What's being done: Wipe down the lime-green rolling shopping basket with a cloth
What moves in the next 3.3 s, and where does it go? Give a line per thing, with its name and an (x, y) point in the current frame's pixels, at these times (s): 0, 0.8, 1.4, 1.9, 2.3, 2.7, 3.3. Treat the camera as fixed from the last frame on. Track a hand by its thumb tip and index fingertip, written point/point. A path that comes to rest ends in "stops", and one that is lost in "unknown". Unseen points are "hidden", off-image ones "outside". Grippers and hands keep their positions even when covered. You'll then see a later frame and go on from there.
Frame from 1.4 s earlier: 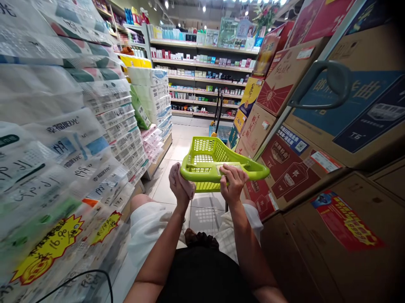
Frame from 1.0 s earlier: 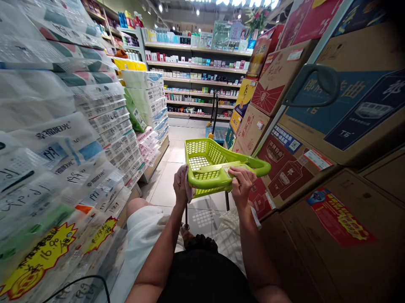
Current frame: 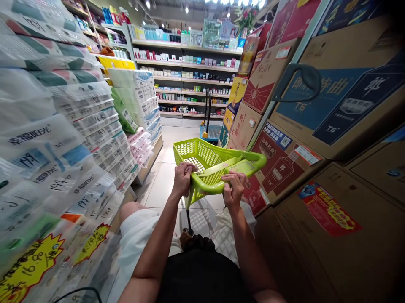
pinkish-grey cloth: (190, 168) (193, 191) (188, 186) (189, 193) (188, 197) (189, 193) (186, 187)
left hand: (192, 166)/(196, 168) (183, 182)/(182, 182) (184, 180)/(181, 179) (186, 182)/(184, 180) (184, 183)/(184, 181) (185, 181)/(181, 177) (191, 190)/(183, 172)

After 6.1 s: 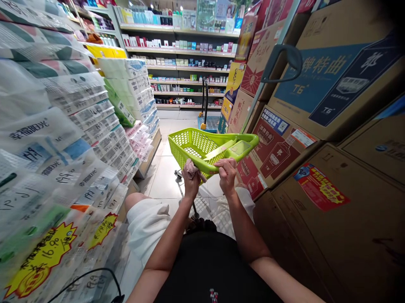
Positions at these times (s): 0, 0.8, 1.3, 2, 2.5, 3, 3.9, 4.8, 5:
lime-green rolling shopping basket: (206, 152) (203, 156) (200, 156) (197, 158) (196, 159) (196, 158) (198, 163) stops
pinkish-grey cloth: (192, 169) (190, 161) (193, 162) (188, 164) (193, 166) (204, 168) (173, 169) (162, 173) (148, 174)
left hand: (197, 171)/(188, 162) (190, 168)/(195, 156) (193, 170)/(198, 156) (188, 173)/(189, 158) (193, 173)/(197, 160) (197, 176)/(203, 162) (173, 176)/(175, 163) (162, 178)/(159, 169) (154, 177)/(148, 169)
right hand: (220, 168)/(214, 171) (218, 172)/(216, 171) (223, 166)/(222, 163) (236, 163)/(233, 162) (224, 168)/(220, 162) (220, 171)/(216, 162) stops

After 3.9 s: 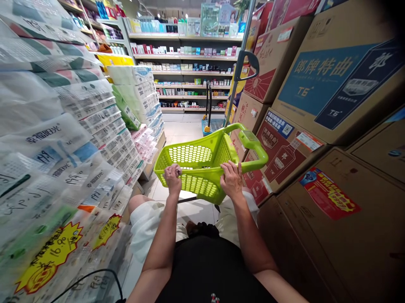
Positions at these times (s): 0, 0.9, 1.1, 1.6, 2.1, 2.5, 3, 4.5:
pinkish-grey cloth: (177, 171) (166, 175) (152, 175) (167, 170) (176, 175) (191, 170) (189, 170) (225, 181)
left hand: (176, 178)/(178, 165) (165, 179)/(163, 171) (157, 178)/(152, 171) (163, 177)/(166, 167) (175, 179)/(179, 168) (186, 177)/(191, 168) (191, 173)/(190, 164) (222, 183)/(227, 176)
right hand: (224, 175)/(219, 165) (225, 175)/(220, 165) (224, 176)/(220, 165) (224, 176)/(220, 165) (223, 177)/(218, 166) (223, 178)/(219, 165) (237, 177)/(236, 159) (246, 175)/(245, 158)

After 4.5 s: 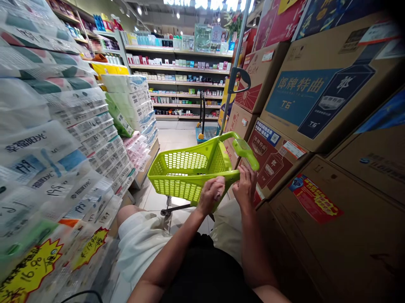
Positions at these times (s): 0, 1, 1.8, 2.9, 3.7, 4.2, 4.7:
pinkish-grey cloth: (218, 190) (205, 185) (196, 185) (184, 184) (156, 188) hidden hidden
left hand: (215, 192)/(220, 185) (201, 190)/(206, 182) (192, 189)/(198, 183) (180, 188)/(184, 183) (153, 194)/(152, 185) unknown
right hand: (239, 183)/(237, 167) (222, 182)/(215, 169) (218, 181)/(209, 170) (204, 182)/(193, 170) (199, 181)/(191, 172) (197, 182)/(189, 172) (203, 179)/(195, 167)

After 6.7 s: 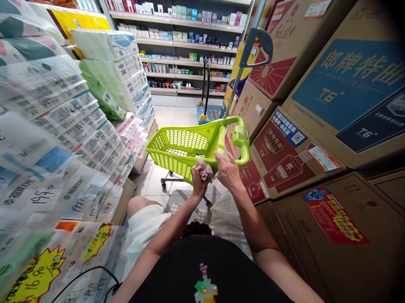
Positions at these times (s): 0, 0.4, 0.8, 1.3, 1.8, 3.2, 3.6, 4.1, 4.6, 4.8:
lime-green rolling shopping basket: (192, 149) (193, 149) (196, 153) (193, 151) (192, 150) (202, 148) (204, 147) (205, 147) (202, 149) (201, 149)
pinkish-grey cloth: (204, 171) (226, 163) (225, 147) (220, 143) (190, 156) (174, 169) (182, 169) (179, 168) (178, 172) (166, 169)
left hand: (205, 176)/(203, 171) (220, 165)/(227, 159) (221, 151)/(230, 147) (216, 147)/(224, 141) (185, 159)/(191, 152) (171, 171)/(177, 165) (179, 174)/(186, 167) (175, 174)/(180, 166) (176, 179)/(175, 172) (166, 172)/(164, 169)
right hand: (222, 167)/(215, 151) (241, 165)/(237, 148) (243, 167)/(239, 149) (241, 162)/(236, 147) (240, 153)/(232, 150) (202, 166)/(197, 157) (201, 168)/(197, 164) (204, 169)/(199, 165) (204, 170)/(199, 167) (206, 172)/(200, 170)

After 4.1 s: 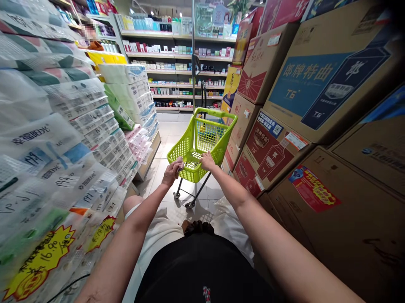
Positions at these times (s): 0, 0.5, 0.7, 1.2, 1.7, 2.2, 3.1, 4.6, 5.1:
pinkish-grey cloth: (179, 165) (178, 169) (167, 167) (170, 152) (170, 163) (173, 173) (177, 176) (193, 187) hidden
left hand: (175, 171)/(179, 164) (177, 175)/(175, 169) (167, 169)/(166, 166) (170, 154)/(172, 150) (170, 160)/(171, 162) (174, 173)/(172, 172) (183, 174)/(173, 171) (193, 184)/(188, 179) unknown
right hand: (202, 166)/(198, 164) (202, 168)/(197, 166) (204, 170)/(199, 168) (204, 172)/(200, 172) (209, 169)/(206, 171) (206, 171)/(202, 171) (202, 172)/(198, 171) stops

